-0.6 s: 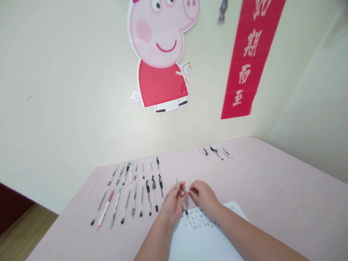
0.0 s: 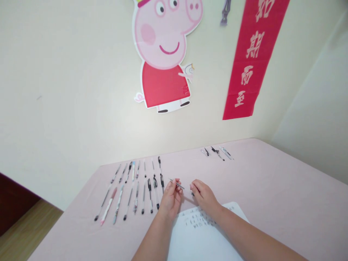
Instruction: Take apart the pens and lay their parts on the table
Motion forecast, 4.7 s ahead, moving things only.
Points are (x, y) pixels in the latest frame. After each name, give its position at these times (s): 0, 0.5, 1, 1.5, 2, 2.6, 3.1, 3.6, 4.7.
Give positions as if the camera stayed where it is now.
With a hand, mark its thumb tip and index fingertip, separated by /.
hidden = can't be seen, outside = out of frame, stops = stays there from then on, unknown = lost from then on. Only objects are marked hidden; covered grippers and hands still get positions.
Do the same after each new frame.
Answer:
left hand: (176, 180)/(177, 180) (181, 182)/(181, 181) (183, 184)/(183, 183) (181, 182)/(181, 183) stops
right hand: (191, 185)/(192, 192) (192, 183)/(195, 193) (192, 182)/(195, 192) (191, 184)/(192, 189) (191, 184)/(192, 190) (190, 185)/(192, 190) (192, 181)/(192, 190) (192, 181)/(191, 190) (190, 184)/(191, 184)

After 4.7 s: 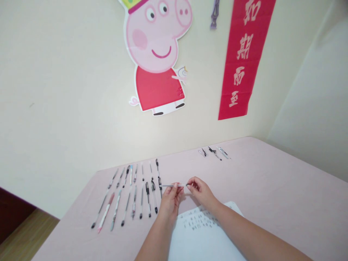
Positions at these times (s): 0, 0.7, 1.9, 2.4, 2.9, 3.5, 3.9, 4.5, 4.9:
clear pen with black end plug: (176, 186) (176, 186) (169, 185) (164, 186) (173, 187) (185, 191) (182, 191) (189, 192) (188, 193)
thin ink refill: hidden hidden (177, 186) (188, 184) (185, 188) stops
left hand: (178, 184)/(177, 184) (177, 183)/(177, 184) (170, 182)/(172, 185) (163, 183)/(166, 184) (179, 184)/(179, 188) (189, 190)/(191, 192) (186, 190)/(190, 192) (190, 201)/(193, 202) (190, 200)/(195, 201)
right hand: (188, 186)/(188, 186) (190, 186)/(190, 186) (190, 188)/(188, 189) (201, 184)/(200, 186) (199, 182)/(196, 183) (190, 189)/(186, 189) (190, 195)/(185, 196) (193, 188)/(189, 189) (192, 186)/(188, 186)

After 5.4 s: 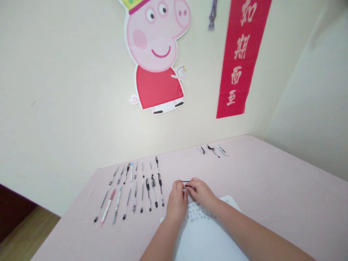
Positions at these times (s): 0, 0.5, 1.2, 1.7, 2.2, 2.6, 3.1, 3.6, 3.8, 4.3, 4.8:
clear pen with black end plug: (185, 189) (185, 189) (185, 189) (187, 176) (188, 180) (187, 182) (185, 175) (191, 156) (192, 152) stops
thin ink refill: (185, 181) (185, 181) (185, 181) (185, 181) (182, 183) (184, 181) (183, 172) (190, 154) (191, 150) stops
left hand: (184, 192)/(187, 189) (183, 192)/(187, 194) (181, 191)/(185, 192) (184, 191)/(188, 189) (188, 193)/(193, 194) (185, 191)/(189, 191) (181, 191)/(184, 189) stops
right hand: (187, 188)/(184, 190) (194, 181)/(191, 180) (188, 190)/(185, 190) (195, 175)/(191, 174) (193, 181)/(191, 183) (189, 188)/(186, 178) (187, 180)/(183, 175) (192, 159)/(191, 157) (192, 155)/(192, 153) (191, 153)/(193, 150) (192, 154)/(193, 149)

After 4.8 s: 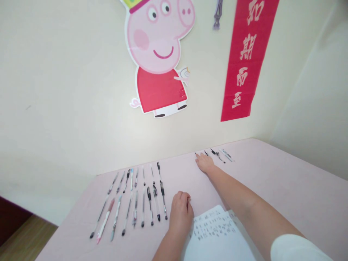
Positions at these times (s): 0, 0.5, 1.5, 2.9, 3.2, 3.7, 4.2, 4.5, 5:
clear pen with black grip: (164, 200) (164, 200) (164, 200) (164, 200) (165, 190) (184, 195) (189, 201) stops
left hand: (187, 203)/(191, 202) (187, 204)/(192, 201) (188, 205)/(193, 203) (167, 198)/(164, 194) (167, 199)/(166, 194) (177, 197)/(179, 190) (186, 197)/(186, 199) (192, 196)/(189, 195) (191, 195)/(189, 202)
right hand: (196, 159)/(197, 154) (196, 160)/(197, 155) (199, 228)/(200, 216) (189, 228)/(189, 222) (187, 221)/(189, 216) (187, 193)/(187, 193) (188, 189)/(186, 186) (187, 193)/(182, 193) (186, 192)/(184, 194)

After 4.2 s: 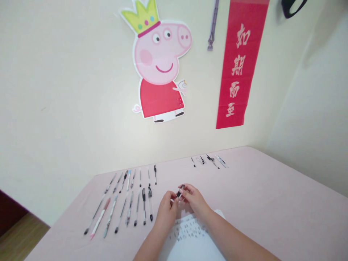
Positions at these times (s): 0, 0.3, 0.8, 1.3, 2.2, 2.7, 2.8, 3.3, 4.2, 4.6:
clear pen with black grip: (177, 196) (176, 198) (175, 197) (171, 197) (170, 202) (170, 211) (171, 211) (171, 209) (174, 212) (174, 213)
pen cap with black clip: hidden hidden hidden hidden (183, 185) (180, 201) (180, 200) (181, 203) stops
left hand: (178, 198)/(178, 200) (183, 197)/(181, 197) (181, 196)/(180, 203) (180, 195)/(181, 199) (179, 197)/(177, 200) (178, 195)/(178, 192) (177, 195)/(177, 191) (176, 194)/(177, 197) (180, 199)/(180, 203) (179, 199)/(181, 203)
right hand: (180, 189)/(178, 188) (178, 193)/(175, 194) (178, 192)/(176, 195) (178, 192)/(175, 192) (186, 184)/(183, 182) (181, 197)/(179, 196) (182, 197)/(180, 197) (181, 190)/(180, 192) (179, 191)/(177, 192) (178, 192)/(179, 196)

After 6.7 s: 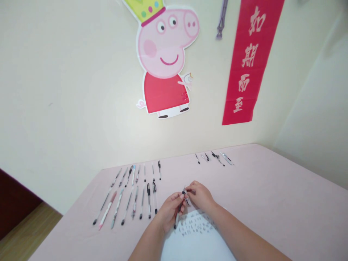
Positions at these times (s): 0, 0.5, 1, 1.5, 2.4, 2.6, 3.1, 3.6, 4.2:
clear pen with black grip: (179, 209) (179, 208) (181, 210) (183, 215) (180, 208) (185, 206) (186, 206) (183, 199) (184, 197)
black ink refill: hidden hidden (185, 190) (192, 186) (194, 193) (189, 195) (188, 195) (187, 192) (188, 189)
left hand: (186, 196)/(187, 198) (183, 193)/(186, 196) (186, 195)/(189, 200) (190, 201)/(193, 207) (183, 193)/(180, 196) (183, 195)/(178, 190) (184, 206)/(183, 194) (179, 199)/(180, 194) (178, 199)/(181, 197)
right hand: (189, 192)/(184, 192) (186, 186)/(183, 189) (185, 184)/(186, 187) (196, 172)/(197, 176) (191, 187)/(188, 181) (191, 191)/(188, 182) (187, 205)/(185, 192) (188, 209)/(182, 195) (188, 204)/(185, 190)

